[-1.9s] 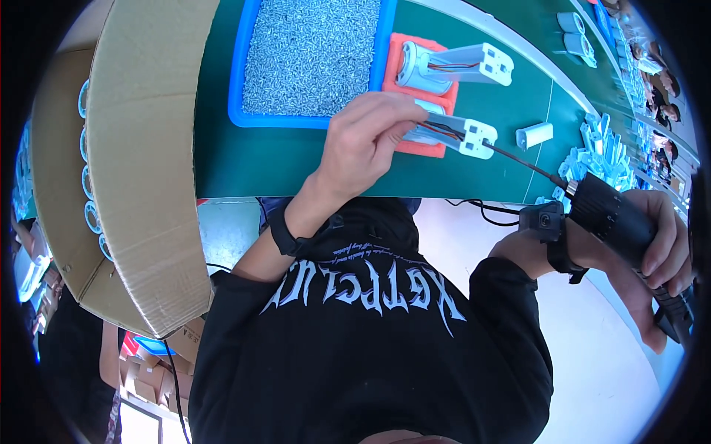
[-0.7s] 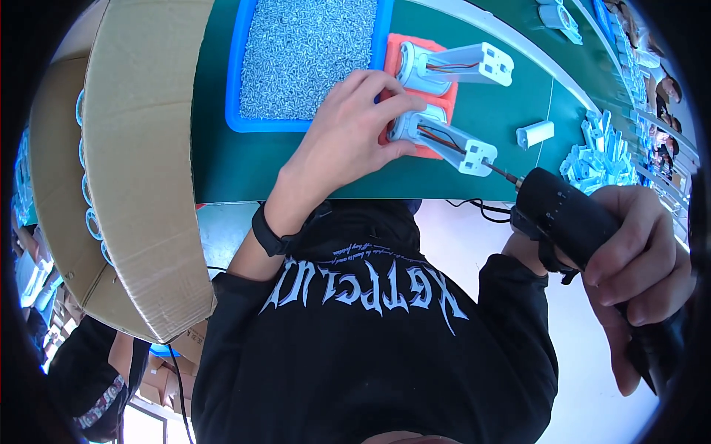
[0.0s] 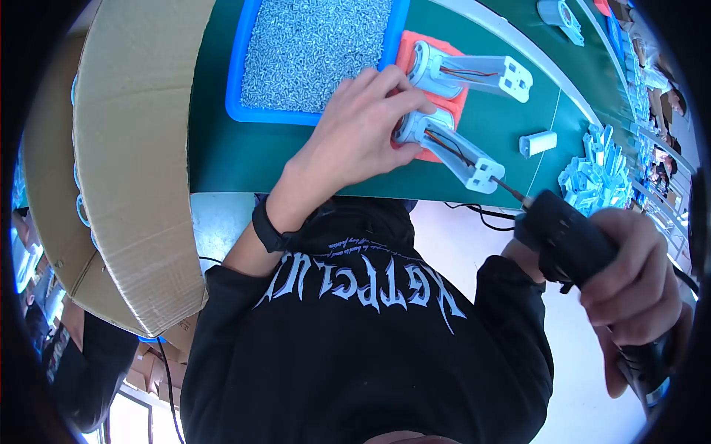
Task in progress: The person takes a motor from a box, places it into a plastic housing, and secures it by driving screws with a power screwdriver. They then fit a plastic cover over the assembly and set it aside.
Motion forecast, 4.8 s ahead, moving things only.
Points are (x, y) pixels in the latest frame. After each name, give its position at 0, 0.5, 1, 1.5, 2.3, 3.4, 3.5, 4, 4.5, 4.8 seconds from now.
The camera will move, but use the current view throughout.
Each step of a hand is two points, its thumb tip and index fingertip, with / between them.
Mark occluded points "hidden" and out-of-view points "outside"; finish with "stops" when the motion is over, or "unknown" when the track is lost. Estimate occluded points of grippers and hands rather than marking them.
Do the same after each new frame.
black power screwdriver: (583, 261) (625, 242) (659, 222) (656, 205) (652, 203) (623, 180) (624, 179) (632, 184) (647, 197) (649, 203)
white motor housing assembly: (464, 72) (464, 72) (464, 72) (473, 80) (472, 83) (461, 82) (461, 82) (473, 91) (455, 79) (458, 82)
left hand: (413, 151)/(427, 113) (347, 82)/(347, 66) (369, 56)/(368, 51) (439, 81)/(447, 72) (448, 82)/(465, 73) (347, 52)/(353, 48) (351, 46)/(359, 40) (443, 70)/(453, 61) (440, 71)/(451, 64) (449, 79)/(466, 70)

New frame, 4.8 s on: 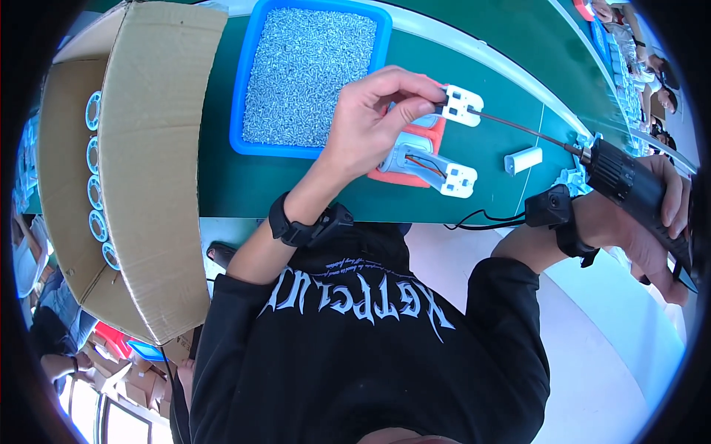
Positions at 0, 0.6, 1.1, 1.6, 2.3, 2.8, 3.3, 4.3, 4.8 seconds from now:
black power screwdriver: (637, 194) (631, 189) (606, 164) (603, 162) (612, 151) (625, 177) (631, 180) (630, 177) (595, 164)
white motor housing assembly: (439, 107) (442, 109) (443, 102) (443, 102) (453, 96) (440, 102) (438, 102) (434, 102) (438, 108)
left hand: (427, 106)/(442, 95) (417, 101)/(429, 88) (345, 111)/(339, 104) (343, 91)/(344, 91) (419, 91)/(417, 85) (420, 89)/(415, 86) (419, 98)/(418, 95) (421, 106)/(419, 95) (417, 122)/(424, 89)

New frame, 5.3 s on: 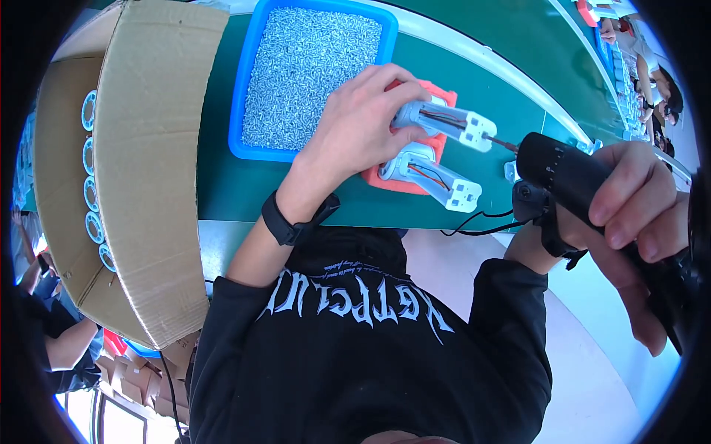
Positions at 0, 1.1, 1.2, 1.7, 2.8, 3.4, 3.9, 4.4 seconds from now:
black power screwdriver: (580, 189) (581, 197) (583, 198) hidden (446, 124) (456, 121) (456, 155) (456, 155)
white motor housing assembly: (429, 175) (429, 175) (429, 175) (429, 175) outside hidden hidden hidden
white motor housing assembly: (441, 120) (443, 125) (443, 125) (443, 114) outside hidden hidden hidden
left hand: (414, 130)/(424, 101) (415, 130)/(422, 104) (415, 130)/(421, 104) (412, 140)/(414, 103) outside outside (257, 407)/(238, 358) (55, 112)/(55, 101)

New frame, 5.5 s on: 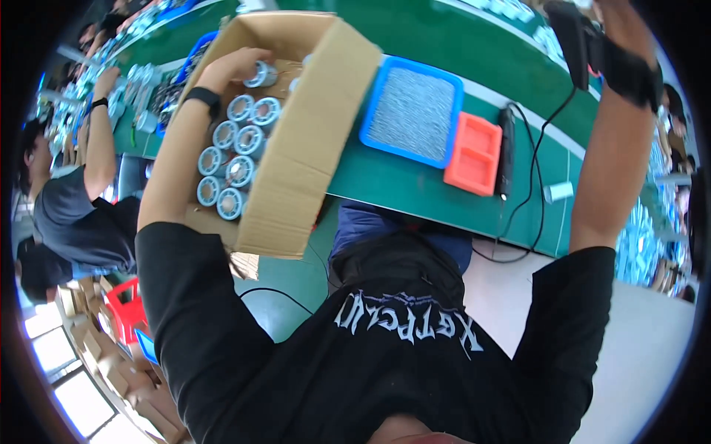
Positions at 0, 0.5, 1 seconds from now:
round white motor: hidden (487, 127) (467, 132)
round white motor: (260, 74) (194, 71) (465, 210)
left hand: (254, 77)/(269, 63) (195, 77)/(198, 56) (466, 241)/(471, 182)

